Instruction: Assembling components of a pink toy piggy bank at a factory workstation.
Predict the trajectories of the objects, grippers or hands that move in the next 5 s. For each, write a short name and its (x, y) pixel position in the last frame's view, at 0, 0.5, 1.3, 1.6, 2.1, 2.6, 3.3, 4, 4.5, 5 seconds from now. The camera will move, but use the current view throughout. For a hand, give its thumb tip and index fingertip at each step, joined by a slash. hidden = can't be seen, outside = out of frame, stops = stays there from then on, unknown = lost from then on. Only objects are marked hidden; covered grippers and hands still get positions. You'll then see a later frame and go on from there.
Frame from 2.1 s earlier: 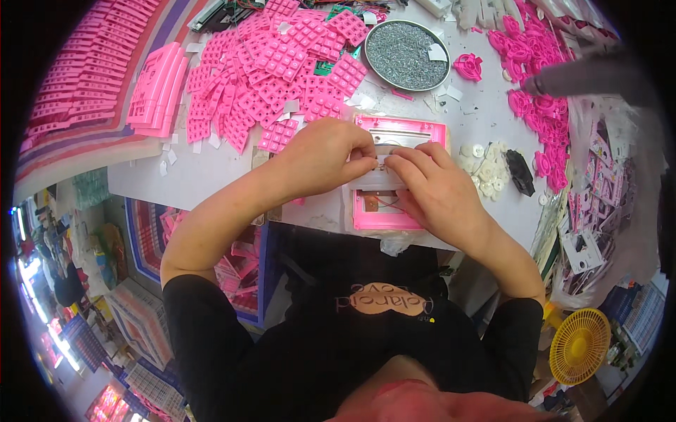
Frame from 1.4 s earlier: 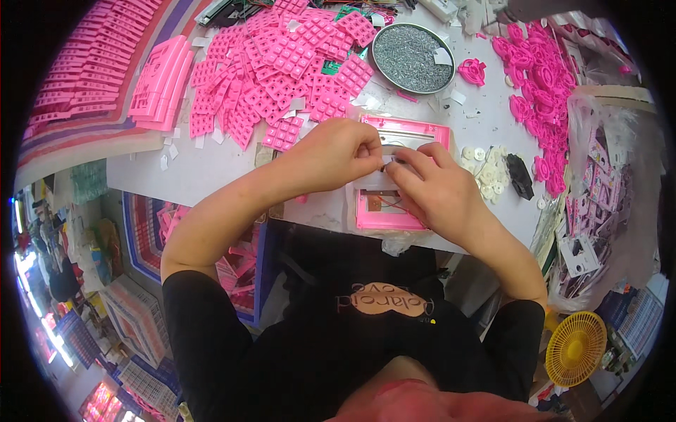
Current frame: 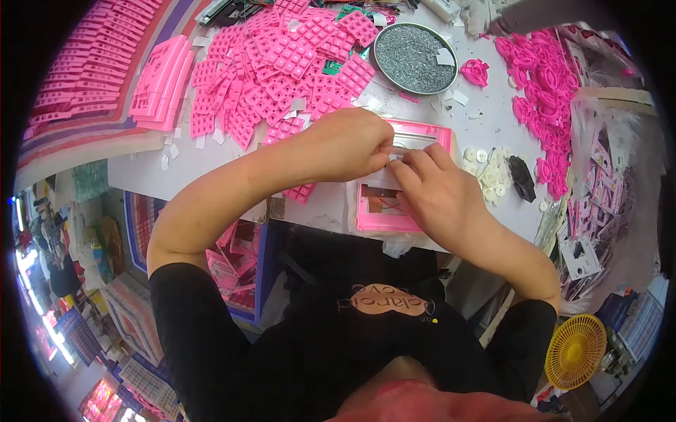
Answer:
white plastic motor housing: (382, 177) (404, 174) (404, 174) (404, 174) (399, 175) (388, 172) (390, 175) (408, 133) (399, 135) (416, 140)
grey electric screwdriver: (544, 15) (544, 15) (583, 96) (576, 253) (566, 243) (527, 196) (517, 172) (577, 97) (595, 66) (595, 66)
left hand: (380, 157)/(373, 151) (405, 102)/(398, 96) (440, 81)/(429, 73) (406, 193)/(402, 189) (395, 192)/(392, 170) (387, 191)/(385, 163) (387, 191)/(386, 169) (387, 179)/(385, 134) (388, 180)/(388, 137) (404, 62)/(401, 56)
right hand: (410, 196)/(400, 164) (555, 129)/(579, 100) (540, 84)/(537, 47) (506, 264)/(523, 214) (480, 240)/(498, 197) (426, 190)/(439, 148) (405, 209)/(398, 127) (426, 124)/(436, 117) (428, 152)/(409, 117) (468, 118)/(457, 81)

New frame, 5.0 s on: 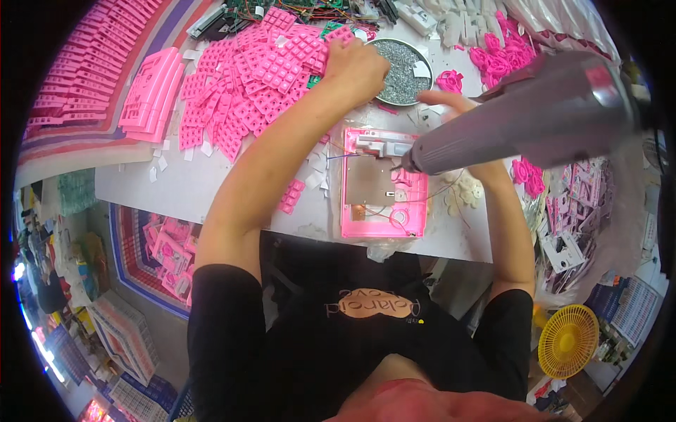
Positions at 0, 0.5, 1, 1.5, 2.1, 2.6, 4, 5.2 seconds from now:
pink plastic panel with wired board: (384, 184) (384, 184) (384, 184) (384, 184) (371, 187) hidden hidden hidden
white plastic motor housing: (384, 147) (384, 147) (384, 147) (403, 148) (365, 158) hidden hidden hidden
grey electric screwdriver: (523, 118) (518, 76) (563, 182) (523, 126) (520, 37) stops
pink plastic panel with cutouts: (143, 91) (143, 91) (143, 91) (143, 91) (143, 91) (143, 91) (141, 97) (358, 86)
left hand: (382, 76)/(379, 70) (396, 73)/(387, 75) (402, 170)/(402, 166) (390, 162)/(392, 144) (343, 177)/(353, 145) (277, 255)/(284, 219) (152, 114)/(158, 76) (348, 186)/(340, 156)
right hand: (442, 126)/(432, 92) (458, 88)/(450, 44) (486, 174)/(499, 145) (442, 112)/(449, 104) (503, 82)/(492, 72) (426, 172)/(433, 169) (530, 180)/(539, 172) (437, 186)/(477, 132)

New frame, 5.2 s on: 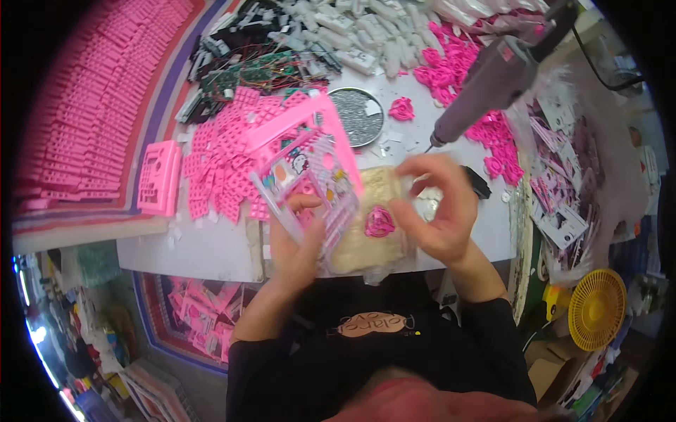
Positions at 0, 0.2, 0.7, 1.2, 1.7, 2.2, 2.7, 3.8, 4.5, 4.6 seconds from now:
pink plastic panel with cutouts: (312, 142) (332, 173) (336, 179) (325, 186) (326, 192) (316, 198) (323, 190) (366, 220) (363, 215) (363, 215)
Hello Kitty printed faceplate: (306, 190) (315, 215) (293, 190) (312, 204) (323, 210) (316, 210) (321, 202) hidden hidden hidden
left hand: (324, 225)/(314, 203) (300, 231)/(296, 205) (296, 217)/(233, 177) (317, 220)/(259, 177) (329, 220)/(274, 182) (251, 189)/(268, 183) (268, 211)/(289, 203) (323, 260)/(338, 234) (363, 260)/(369, 233) (363, 260)/(369, 233)
right hand: (389, 205)/(406, 149) (361, 198)/(362, 150) (359, 185)/(347, 158) (354, 192)/(335, 170) (343, 227)/(329, 171) (359, 248)/(341, 208) (360, 244)/(346, 209) (405, 214)/(380, 188) (445, 173)/(449, 172) (445, 172)/(449, 172)

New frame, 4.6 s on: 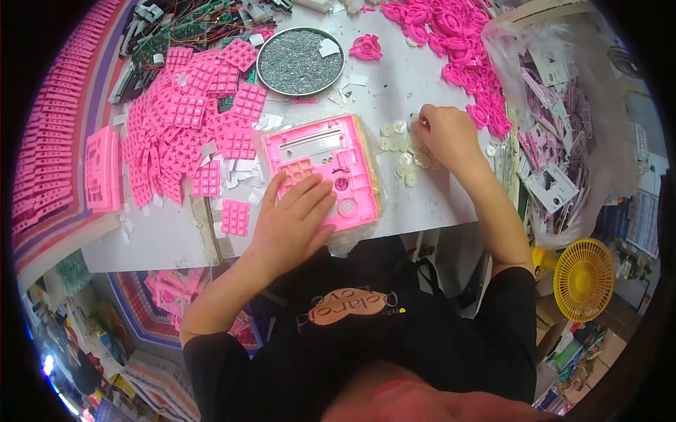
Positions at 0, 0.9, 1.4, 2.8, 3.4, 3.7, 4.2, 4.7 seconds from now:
grey electric screwdriver: outside outside outside outside (385, 7) (494, 180) (492, 188) (446, 193)
left hand: (328, 227)/(332, 196) (331, 227)/(335, 195) (334, 226)/(337, 196) (303, 69)/(301, 67) (328, 141)/(320, 133) (340, 203)/(343, 196) (344, 203)/(338, 186) (339, 209)/(339, 200)
right hand: (421, 120)/(426, 120) (351, 180)/(348, 171) (352, 176)/(355, 171) (350, 175)/(351, 160) outside (414, 204)/(404, 149) (388, 206)/(389, 167) (350, 195)/(356, 184)

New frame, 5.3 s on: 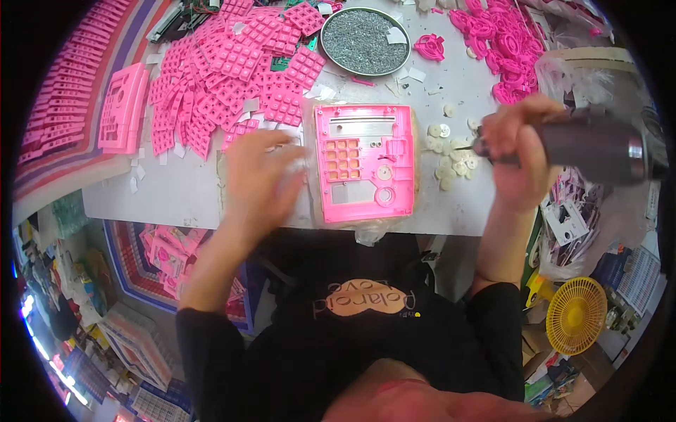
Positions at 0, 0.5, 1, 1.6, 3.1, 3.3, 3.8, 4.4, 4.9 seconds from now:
grey electric screwdriver: (576, 146) (571, 87) outside stops
pink button keypad: (267, 180) (267, 179) (318, 235) (345, 159) hidden hidden (357, 169) stops
brown and green circuit board with wires: hidden hidden hidden hidden hidden (119, 6) (307, 91) (273, 127) (273, 119)
left hand: (303, 175)/(306, 156) (269, 199)/(260, 178) (326, 246)/(339, 212) (333, 206)/(340, 182) outside outside (288, 95)/(291, 58) (249, 140)/(277, 120) (251, 129)/(279, 109)
right hand: (519, 134)/(528, 95) (530, 82)/(562, 65) (344, 228)/(328, 211) (350, 147)/(349, 138) (343, 230)/(336, 158) (341, 225)/(330, 161) (348, 76)/(324, 82) (347, 165)/(335, 155) (342, 160)/(333, 162)

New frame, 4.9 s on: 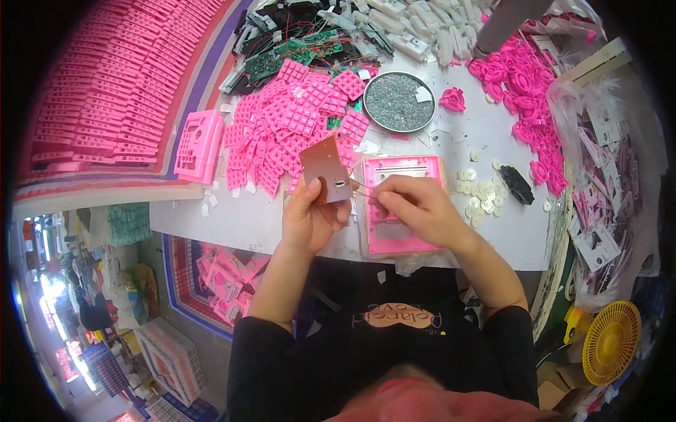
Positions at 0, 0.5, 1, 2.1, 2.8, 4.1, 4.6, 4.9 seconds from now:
grey electric screwdriver: (509, 19) (509, 19) (509, 19) (509, 19) (509, 19) (509, 19) (459, 182) (442, 194)
brown and green circuit board with wires: (326, 170) (356, 194) (405, 265) (391, 203) stops
left hand: (310, 177)/(331, 162) (337, 200)/(351, 178) (392, 266)/(408, 260) (372, 269)/(370, 235) (381, 204)/(380, 191) (386, 226)/(384, 221) (391, 227)/(387, 222) (392, 227)/(387, 221)
right hand: (378, 200)/(372, 203) (401, 176)/(383, 175) (470, 275)/(473, 239) (392, 202)/(392, 175) (393, 238)/(393, 203) (533, 113)/(533, 86) (415, 205)/(416, 172) (405, 218)/(407, 194)

